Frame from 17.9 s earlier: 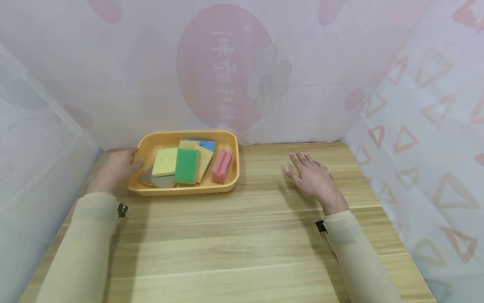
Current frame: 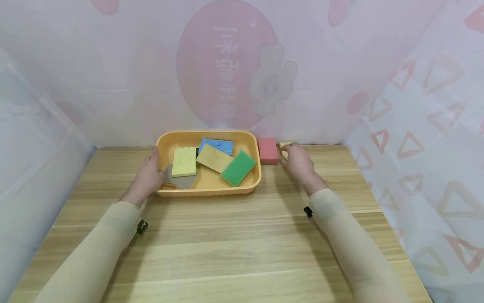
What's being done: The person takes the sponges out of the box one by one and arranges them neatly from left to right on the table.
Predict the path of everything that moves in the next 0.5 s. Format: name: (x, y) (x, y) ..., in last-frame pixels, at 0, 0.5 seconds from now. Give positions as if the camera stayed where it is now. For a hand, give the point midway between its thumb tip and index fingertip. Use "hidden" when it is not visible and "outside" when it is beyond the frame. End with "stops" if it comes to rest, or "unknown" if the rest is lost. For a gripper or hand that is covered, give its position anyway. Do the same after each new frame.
right hand: (274, 154) (255, 153)

